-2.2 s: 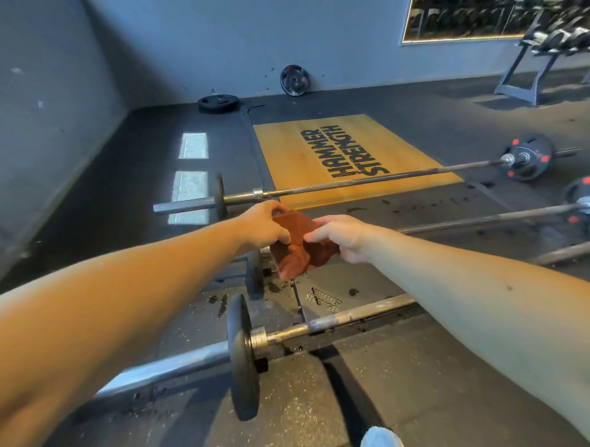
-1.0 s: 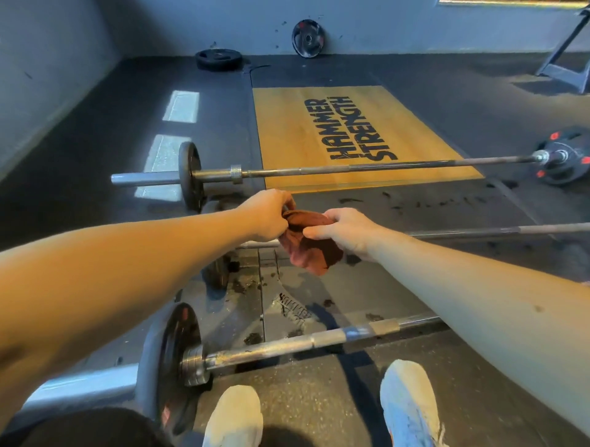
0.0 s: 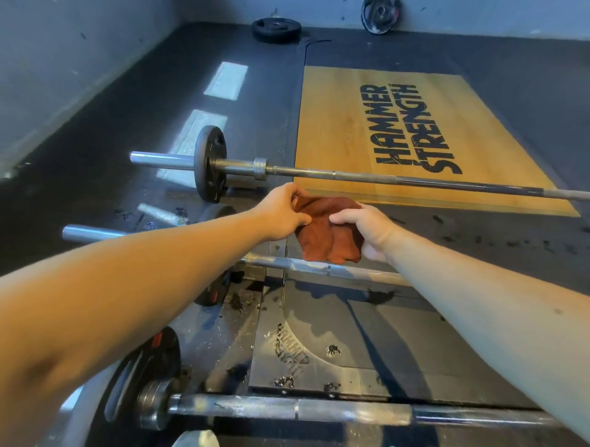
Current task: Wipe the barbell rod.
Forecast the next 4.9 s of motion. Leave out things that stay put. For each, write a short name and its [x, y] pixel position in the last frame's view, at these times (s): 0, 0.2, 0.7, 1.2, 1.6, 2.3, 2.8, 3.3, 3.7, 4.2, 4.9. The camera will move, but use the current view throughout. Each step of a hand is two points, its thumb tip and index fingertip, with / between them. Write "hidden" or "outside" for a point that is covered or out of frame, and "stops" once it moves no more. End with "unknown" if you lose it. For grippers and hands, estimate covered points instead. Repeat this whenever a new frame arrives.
reddish-brown cloth: [328, 229] [327, 247] [313, 271] [280, 261] [257, 257] [302, 266] [323, 264] [359, 272] [398, 279] [407, 280] [360, 276]
left hand: [311, 216]/[311, 195] [299, 234]/[295, 209] [230, 265]/[234, 247] [230, 261]/[232, 245] [233, 256]/[232, 244] [245, 257]/[248, 240] [264, 269]/[265, 256] [280, 277]/[282, 257] [281, 283]/[281, 258] [284, 283]/[285, 256] [279, 286]/[283, 253]
right hand: [329, 219]/[324, 210] [326, 230]/[321, 227] [308, 241]/[313, 243] [289, 266]/[275, 256] [269, 267]/[257, 259] [324, 287]/[308, 266] [322, 279]/[309, 255] [347, 286]/[341, 257] [369, 293]/[369, 269] [390, 296]/[395, 268] [341, 285]/[345, 253]

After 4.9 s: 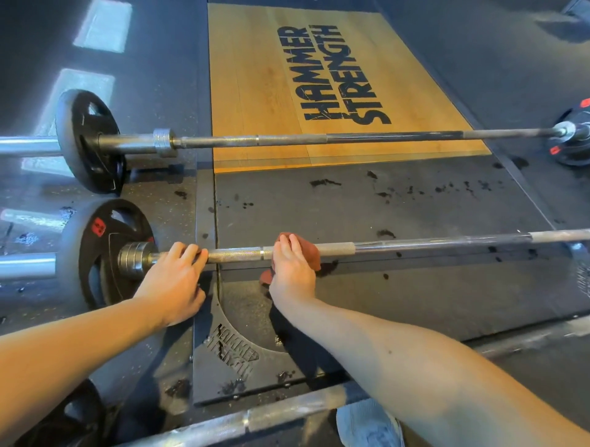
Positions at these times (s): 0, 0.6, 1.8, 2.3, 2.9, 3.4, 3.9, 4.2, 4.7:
reddish-brown cloth: [300, 255] [328, 248] [236, 252] [209, 251] [183, 253] [316, 249] [284, 249] [319, 253] [254, 258]
left hand: [208, 287]/[207, 247] [192, 296]/[200, 253] [141, 265]/[147, 244] [144, 257]/[148, 246] [144, 259]/[146, 247] [151, 258]/[155, 243] [202, 265]/[204, 245] [222, 256]/[221, 242] [220, 257]/[219, 243]
right hand: [281, 269]/[280, 233] [300, 267]/[299, 242] [225, 275]/[216, 263] [216, 272]/[197, 254] [173, 269]/[162, 250] [323, 267]/[315, 247] [266, 264]/[261, 240] [330, 266]/[321, 241] [260, 266]/[246, 239]

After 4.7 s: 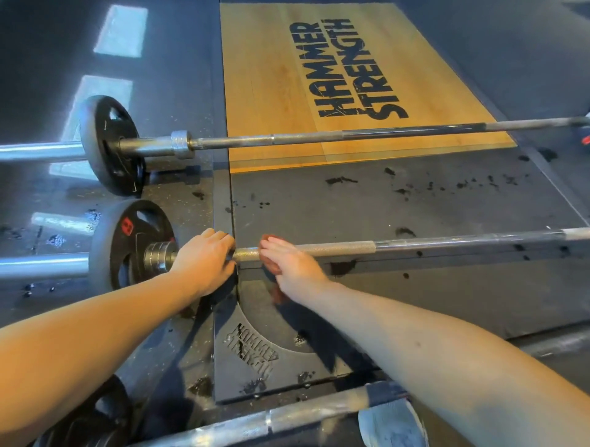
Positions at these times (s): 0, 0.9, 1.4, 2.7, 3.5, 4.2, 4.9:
reddish-brown cloth: [272, 258] [387, 232] [373, 260] [360, 247] [305, 250] [223, 253] [238, 253]
left hand: [238, 257]/[237, 243] [272, 265]/[261, 250] [270, 259]/[261, 251] [221, 283]/[226, 246] [216, 290]/[213, 248] [191, 278]/[199, 244] [140, 274]/[141, 248]
right hand: [278, 266]/[264, 239] [344, 261]/[351, 253] [344, 259]/[346, 251] [374, 275]/[354, 247] [324, 277]/[304, 261] [225, 269]/[212, 251] [241, 271]/[236, 261]

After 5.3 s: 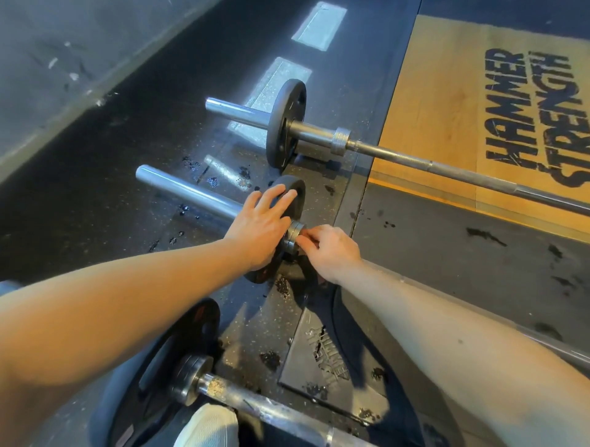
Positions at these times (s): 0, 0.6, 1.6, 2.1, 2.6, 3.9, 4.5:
reddish-brown cloth: [306, 240] [371, 268] [362, 264] [447, 298] [351, 253] [428, 288] [387, 276]
left hand: [275, 243]/[283, 221] [293, 253]/[295, 233] [349, 251]/[318, 240] [464, 305]/[463, 308] [345, 262]/[347, 246] [426, 296]/[428, 284] [386, 281]/[387, 271]
right hand: [302, 239]/[303, 242] [367, 270]/[364, 263] [378, 279]/[373, 270] [471, 298]/[456, 283] [462, 316]/[460, 306] [470, 315]/[461, 303] [472, 317]/[461, 305]

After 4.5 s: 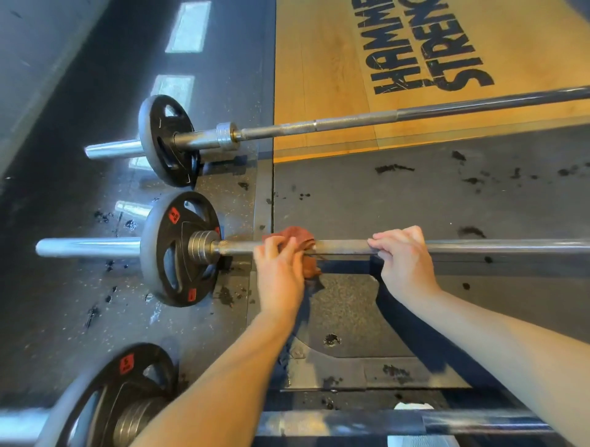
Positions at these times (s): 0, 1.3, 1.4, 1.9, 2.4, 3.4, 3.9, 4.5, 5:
reddish-brown cloth: [295, 247] [365, 250] [364, 248] [372, 246] [369, 243] [306, 246] [378, 242] [295, 245] [380, 248]
left hand: [295, 252]/[295, 242] [362, 246]/[355, 242] [359, 246]/[351, 242] [365, 241]/[363, 237] [364, 244]/[364, 236] [300, 249]/[298, 241] [369, 257]/[369, 242] [301, 251]/[301, 240] [370, 260]/[374, 245]
right hand: [386, 250]/[373, 243] [448, 257]/[438, 245] [441, 258]/[442, 244] [418, 262]/[423, 236] [399, 253]/[405, 254] [412, 268]/[402, 239] [419, 269]/[413, 231] [421, 267]/[413, 231] [435, 269]/[426, 230]

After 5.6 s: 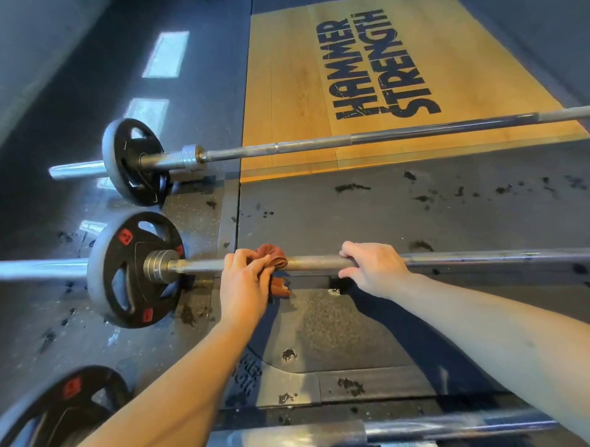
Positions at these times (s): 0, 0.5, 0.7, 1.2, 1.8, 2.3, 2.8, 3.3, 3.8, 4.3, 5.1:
reddish-brown cloth: [272, 265] [306, 255] [373, 254] [220, 260] [196, 263] [315, 263] [327, 262] [254, 265] [326, 235] [422, 226] [475, 234]
left hand: [269, 267]/[268, 256] [313, 260]/[316, 254] [370, 264]/[369, 255] [220, 271]/[219, 263] [192, 272]/[191, 267] [313, 266]/[316, 258] [325, 265]/[328, 256] [242, 278]/[244, 264] [322, 222]/[322, 224] [447, 191]/[439, 180] [390, 249]/[381, 233]
right hand: [339, 271]/[346, 260] [363, 250]/[354, 239] [392, 247]/[373, 236] [362, 271]/[354, 257] [359, 266]/[349, 258] [349, 268]/[355, 259] [353, 266]/[354, 256] [365, 259]/[347, 246] [377, 230]/[367, 227] [464, 185]/[428, 194] [462, 216]/[459, 200]

